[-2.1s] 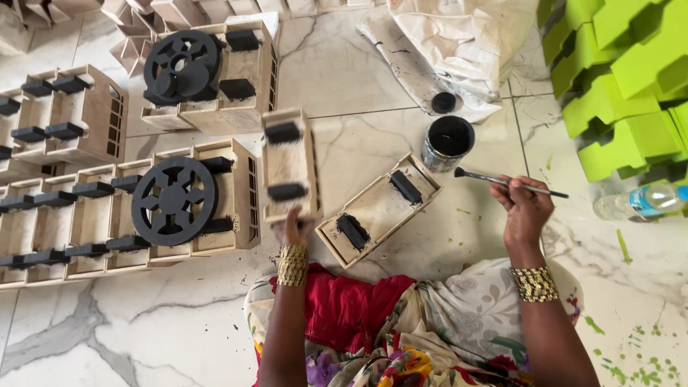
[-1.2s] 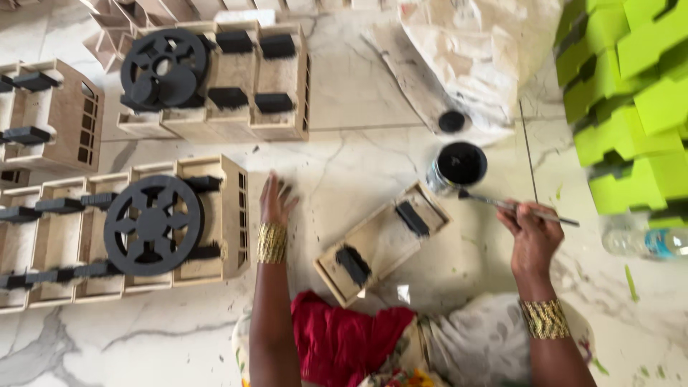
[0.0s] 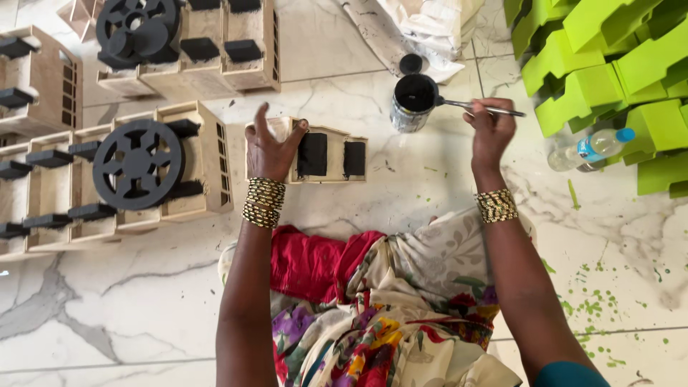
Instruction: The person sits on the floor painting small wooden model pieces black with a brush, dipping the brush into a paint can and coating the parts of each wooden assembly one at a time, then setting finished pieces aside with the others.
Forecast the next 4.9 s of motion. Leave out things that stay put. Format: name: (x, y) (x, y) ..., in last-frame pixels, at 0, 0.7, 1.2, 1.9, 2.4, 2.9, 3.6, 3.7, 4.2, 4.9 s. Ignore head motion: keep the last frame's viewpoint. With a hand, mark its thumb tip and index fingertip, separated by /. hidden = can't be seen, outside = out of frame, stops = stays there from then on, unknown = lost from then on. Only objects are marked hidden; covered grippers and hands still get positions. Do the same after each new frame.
wooden model piece with black tabs: (308, 152) (314, 116) (311, 127) (305, 136) (308, 136) (308, 138) (316, 126) (319, 123) (323, 116) (309, 138)
paintbrush: (476, 106) (426, 104) (463, 100) (402, 132) (387, 136) (371, 140) (440, 95) (432, 96) (438, 96) (416, 131)
left hand: (306, 126)/(260, 103) (314, 106)/(280, 92) (309, 102)/(275, 91) (300, 103)/(266, 93) (313, 102)/(275, 90) (328, 110)/(290, 92) (315, 112)/(281, 94) (316, 112)/(282, 94) (313, 111)/(280, 94) (320, 116)/(282, 97)
right hand: (476, 105)/(481, 103) (416, 103)/(419, 103) (468, 95)/(473, 92) (402, 131)/(404, 129) (380, 136)/(385, 135) (369, 140)/(373, 140) (440, 92)/(448, 91) (431, 98)/(437, 96) (435, 95)/(443, 93) (411, 131)/(416, 130)

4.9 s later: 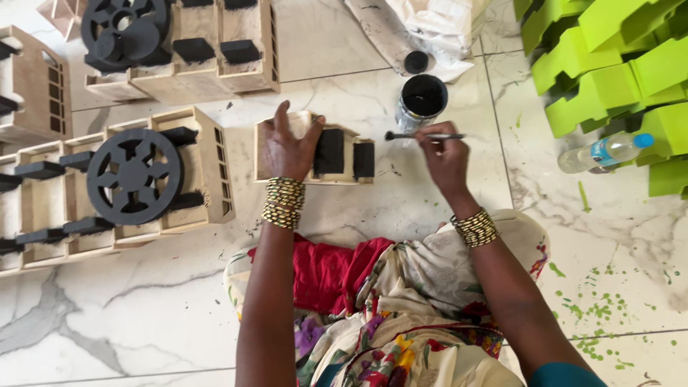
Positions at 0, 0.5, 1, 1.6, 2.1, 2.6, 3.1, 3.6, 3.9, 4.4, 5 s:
paintbrush: (425, 135) (370, 170) (379, 169) (386, 168) (413, 151) (449, 107) (429, 110) (465, 95) (464, 99) (426, 145) (383, 176)
left hand: (324, 121)/(283, 101) (342, 129)/(301, 104) (346, 128)/(304, 102) (340, 127)/(298, 102) (324, 124)/(283, 101) (301, 133)/(264, 111) (311, 135)/(275, 112) (314, 128)/(276, 106) (319, 121)/(280, 100) (327, 120)/(287, 99) (340, 127)/(298, 101)
right hand: (420, 136)/(425, 134) (371, 168)/(372, 164) (377, 165)/(378, 167) (377, 167)/(382, 165) (408, 152)/(413, 152) (449, 107)/(454, 109) (422, 110)/(423, 110) (462, 97)/(468, 94) (464, 101)/(467, 100) (423, 142)/(427, 141) (378, 175)/(381, 173)

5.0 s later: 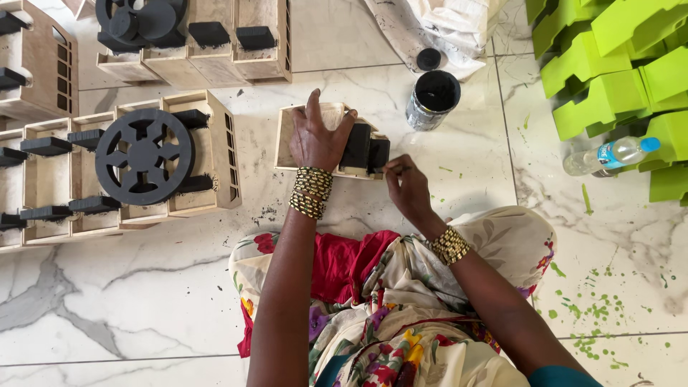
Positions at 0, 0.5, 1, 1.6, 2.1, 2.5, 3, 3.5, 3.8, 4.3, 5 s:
paintbrush: (392, 170) (395, 170) (401, 164) (394, 174) (391, 177) (412, 162) (409, 147) (395, 155) (391, 184) (386, 180) (396, 176)
left hand: (354, 117)/(313, 90) (354, 117)/(314, 89) (351, 118)/(312, 90) (346, 117)/(306, 91) (345, 118)/(306, 90) (335, 119)/(296, 92) (325, 123)/(290, 94) (335, 122)/(299, 92) (334, 124)/(299, 94) (344, 124)/(308, 94) (338, 124)/(302, 94)
right hand: (388, 168)/(390, 167) (387, 170)/(391, 168) (398, 162)/(401, 162) (394, 176)/(394, 173) (387, 177)/(388, 177) (409, 156)/(412, 158) (403, 147)/(408, 147) (397, 157)/(396, 154) (392, 184)/(390, 182) (385, 179)/(389, 176) (395, 173)/(393, 169)

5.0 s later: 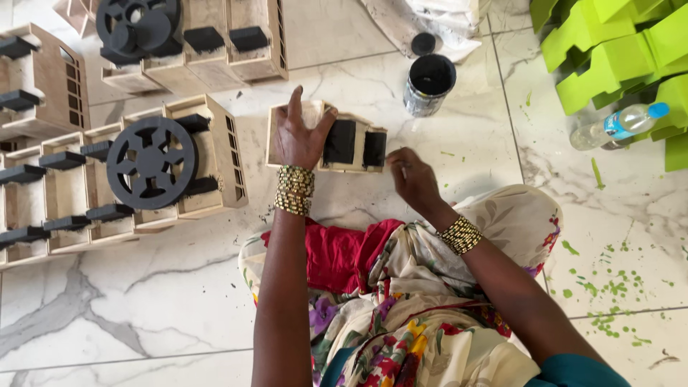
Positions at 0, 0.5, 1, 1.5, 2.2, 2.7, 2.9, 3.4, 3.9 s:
wooden model piece with black tabs: (328, 139) (329, 139) (323, 141) (327, 143) (331, 141) (333, 140) (333, 140) (332, 138) (374, 154)
paintbrush: (396, 163) (417, 147) (389, 177) (389, 165) (385, 156) (373, 166) (390, 134) (384, 159) (484, 155)
left hand: (334, 116)/(296, 89) (335, 115)/(298, 86) (324, 115)/(287, 89) (331, 114)/(293, 89) (350, 111)/(311, 85) (355, 111)/(315, 85) (356, 112)/(316, 85) (355, 113)/(316, 87) (320, 139)/(313, 126)
right hand: (394, 160)/(392, 156) (410, 146)/(415, 144) (382, 180)/(386, 177) (382, 166)/(386, 163) (369, 154)/(377, 149) (362, 165)/(368, 162) (379, 133)/(385, 130) (374, 160)/(379, 155) (474, 154)/(485, 150)

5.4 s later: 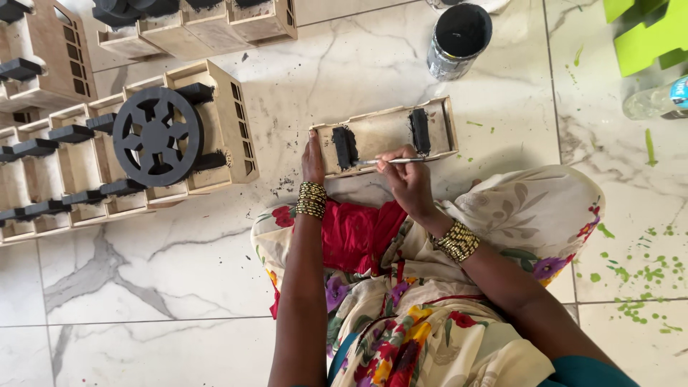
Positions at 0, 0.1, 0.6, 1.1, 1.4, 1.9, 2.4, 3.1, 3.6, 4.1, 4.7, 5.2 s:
paintbrush: (391, 161) (390, 151) (386, 154) (401, 168) (373, 182) (379, 187) (384, 179) (374, 177) (376, 168) (403, 156) (455, 122) (466, 140)
left hand: (310, 131)/(316, 128) (312, 130)/(319, 129) (322, 127)/(322, 116) (318, 124)/(324, 121) (317, 122)/(324, 119) (318, 122)/(325, 120) (321, 123)/(324, 118) (319, 123)/(325, 120) (322, 126)/(324, 116) (320, 125)/(328, 124) stops
right hand: (382, 162)/(385, 160) (387, 151)/(388, 150) (376, 147)/(377, 151) (396, 172)/(401, 171) (370, 187)/(371, 184) (379, 191)/(377, 189) (384, 186)/(385, 184) (370, 180)/(371, 178) (371, 167)/(372, 167) (398, 162)/(399, 161) (444, 119)/(451, 121) (457, 135)/(459, 139)

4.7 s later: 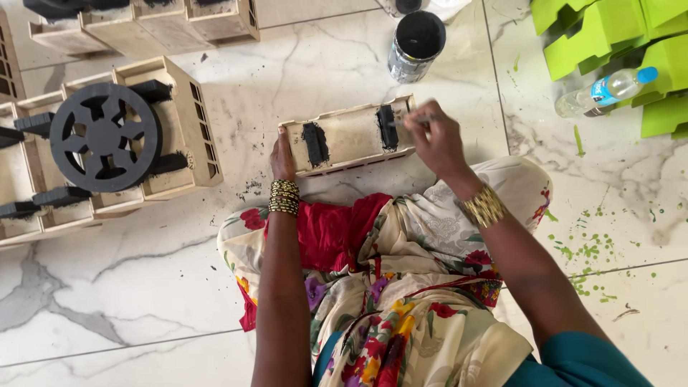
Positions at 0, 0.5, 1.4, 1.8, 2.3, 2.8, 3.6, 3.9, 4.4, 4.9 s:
wooden model piece with black tabs: (349, 135) (352, 136) (304, 149) (300, 153) (303, 148) (317, 137) (329, 134) (327, 134) (318, 122) (263, 109)
paintbrush: (417, 119) (428, 136) (395, 108) (397, 129) (397, 133) (372, 113) (338, 178) (344, 179) (442, 153) (456, 151)
left hand: (280, 126)/(287, 127) (282, 128)/(288, 128) (239, 145)/(245, 149) (235, 149)/(242, 154) (240, 145)/(244, 149) (257, 133)/(258, 127) (269, 131)/(273, 132) (268, 130)/(273, 132) (256, 104)/(256, 104) (307, 97)/(251, 52)
right hand: (408, 117)/(414, 119) (419, 132)/(422, 136) (390, 108)/(395, 107) (389, 129)/(395, 130) (391, 130)/(396, 129) (370, 116)/(371, 115) (352, 171)/(343, 164) (346, 170)/(343, 163) (438, 157)/(438, 154) (451, 152)/(454, 151)

